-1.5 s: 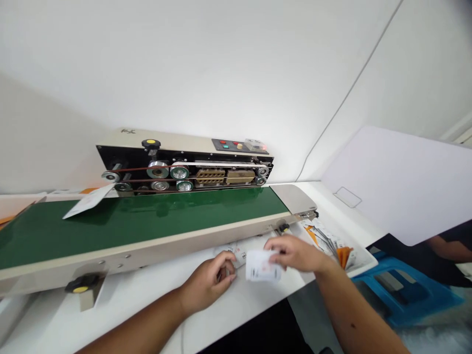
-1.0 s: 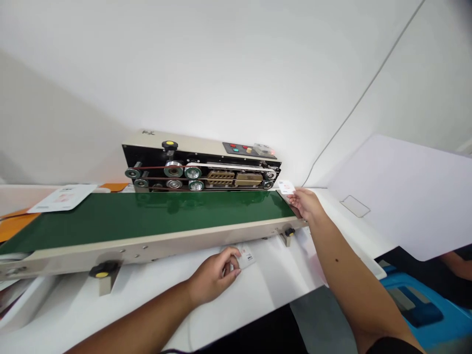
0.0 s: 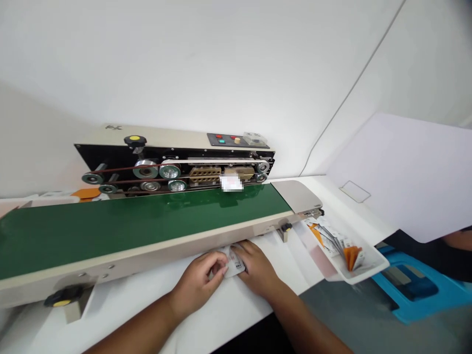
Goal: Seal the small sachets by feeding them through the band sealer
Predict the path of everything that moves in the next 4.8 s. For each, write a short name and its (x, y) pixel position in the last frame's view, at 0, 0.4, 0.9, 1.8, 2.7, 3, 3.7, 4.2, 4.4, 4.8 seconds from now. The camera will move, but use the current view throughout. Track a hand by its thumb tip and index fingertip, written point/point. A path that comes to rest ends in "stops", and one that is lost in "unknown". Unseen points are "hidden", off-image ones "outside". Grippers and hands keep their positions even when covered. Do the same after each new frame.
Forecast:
white sachet: (235, 263) (236, 265) (236, 262) (243, 265) (256, 184) stops
white sachet: hidden hidden hidden hidden (235, 272) (239, 269) (237, 265) (232, 258) (233, 265) (238, 272)
left hand: (225, 267)/(226, 268) (231, 281)/(238, 258) (219, 258)/(225, 259) (230, 271)/(226, 274) (231, 295)/(236, 260) (228, 283)/(237, 265) (225, 272)/(233, 253) (223, 265)/(220, 259) (227, 273)/(227, 252) (228, 273)/(222, 267)
right hand: (238, 269)/(230, 251) (243, 266)/(231, 262) (246, 268)/(243, 248) (250, 266)/(244, 263) (275, 199)/(272, 192) (248, 257)/(237, 253) (235, 265)/(233, 262) (237, 258)/(235, 255) (236, 257)/(233, 259) (244, 261)/(243, 263)

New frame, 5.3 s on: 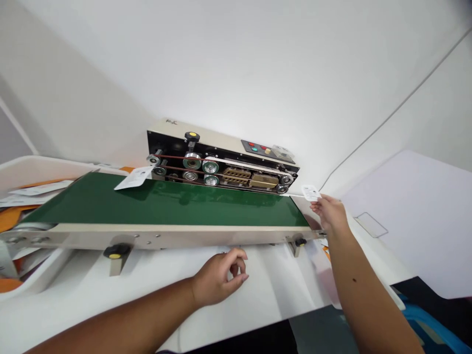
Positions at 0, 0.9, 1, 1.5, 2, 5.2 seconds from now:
white sachet: (310, 193) (266, 187) (266, 187) (266, 187) (266, 187) hidden
white sachet: hidden (245, 265) (244, 268) (246, 263) (268, 278) (149, 171)
left hand: (243, 276)/(244, 264) (238, 280)/(245, 258) (237, 275)/(246, 261) (239, 256)/(241, 254) (243, 267)/(239, 259) (245, 276)/(248, 267)
right hand: (314, 197)/(315, 196) (256, 268)/(249, 264) (254, 267)/(248, 266) (252, 259)/(248, 254) (275, 270)/(271, 269) (318, 252)/(319, 238)

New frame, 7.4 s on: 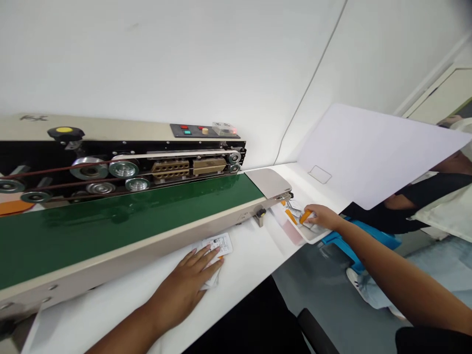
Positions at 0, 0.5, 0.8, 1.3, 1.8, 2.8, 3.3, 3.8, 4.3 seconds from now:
bunch of orange and white sachets: (306, 217) (263, 238) (213, 263) (205, 278) (205, 278) (205, 278) (205, 278) (205, 278) hidden
white sachet: hidden hidden hidden (218, 266) (217, 262) (208, 269) (251, 173) (232, 175) (205, 181)
left hand: (201, 280)/(224, 261) (205, 284)/(224, 260) (214, 285)/(211, 241) (206, 270)/(216, 263) (205, 275)/(210, 257) (206, 273)/(201, 273) (203, 273)/(207, 263) (212, 285)/(216, 265) (210, 275)/(220, 262)

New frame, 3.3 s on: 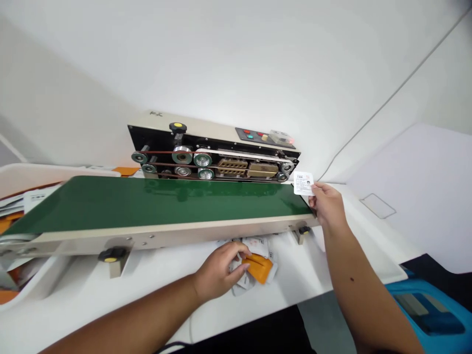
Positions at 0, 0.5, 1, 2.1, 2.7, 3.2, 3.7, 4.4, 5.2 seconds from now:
white sachet: (303, 183) (281, 180) (259, 180) (259, 180) (259, 180) (259, 180) (259, 180) hidden hidden
white sachet: hidden hidden (259, 259) (258, 260) (258, 268) (257, 247) (322, 188) (143, 176) (143, 176)
left hand: (244, 264)/(249, 256) (250, 280)/(256, 262) (248, 270)/(258, 261) (245, 259)/(251, 259) (248, 258)/(253, 254) (247, 252)/(247, 244) (245, 264)/(247, 256) (251, 274)/(256, 261) (242, 267)/(252, 249)
right hand: (310, 184)/(310, 184) (298, 180)/(297, 181) (271, 262)/(263, 253) (264, 263)/(261, 250) (268, 259)/(266, 261) (268, 250)/(265, 244) (322, 192)/(318, 191) (305, 198)/(301, 192) (265, 258)/(253, 243)

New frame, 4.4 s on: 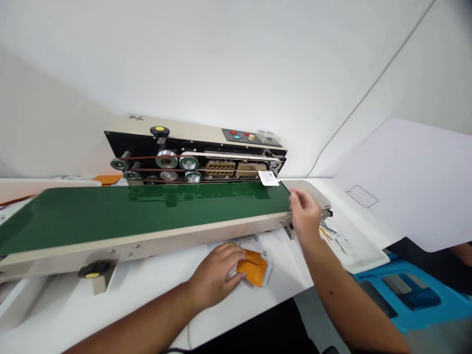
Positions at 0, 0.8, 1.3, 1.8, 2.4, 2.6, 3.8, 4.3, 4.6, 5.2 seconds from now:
orange sachet: (254, 260) (252, 257) (269, 241) (269, 246) (250, 263) (249, 263) (277, 176) (259, 176) stops
orange sachet: (252, 271) (252, 271) (252, 271) (252, 271) (252, 271) (252, 271) (252, 271) (254, 280) (250, 284) (244, 262)
left hand: (244, 275)/(249, 261) (236, 269)/(245, 250) (239, 265)/(245, 247) (233, 258)/(242, 255) (239, 261)/(244, 257) (238, 260)/(243, 256) (238, 272)/(242, 266) (248, 298)/(261, 277) (249, 302)/(258, 276) (238, 261)/(240, 261)
right hand: (292, 195)/(288, 190) (259, 258)/(245, 243) (272, 242)/(270, 237) (272, 247)/(272, 243) (259, 264)/(255, 256) (260, 262)/(258, 257) (285, 179)/(285, 179) (258, 255)/(250, 251) (258, 251)/(252, 249) (247, 271)/(240, 255)

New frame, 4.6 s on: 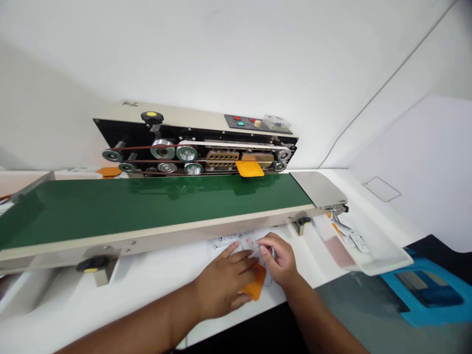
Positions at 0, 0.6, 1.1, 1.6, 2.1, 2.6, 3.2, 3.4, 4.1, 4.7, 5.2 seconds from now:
orange sachet: (254, 281) (248, 259) (252, 260) (253, 259) (248, 254) (250, 272) (250, 271) (282, 236) (282, 169) (252, 168) (252, 168)
left hand: (253, 298)/(263, 273) (242, 258)/(244, 257) (242, 260)/(253, 246) (240, 259)/(245, 247) (241, 255)/(247, 240) (244, 265)/(248, 260) (246, 263)/(239, 257) (246, 264)/(241, 253) (245, 268)/(243, 263) (243, 278)/(254, 263) (234, 269)/(252, 256)
right hand: (264, 247)/(257, 245) (251, 269)/(244, 252) (260, 252)/(251, 247) (263, 248)/(260, 248) (258, 255)/(254, 237) (252, 260)/(249, 237) (257, 259)/(253, 259) (287, 222)/(284, 220) (289, 170)/(293, 167) (253, 257)/(243, 255) (257, 248)/(249, 246)

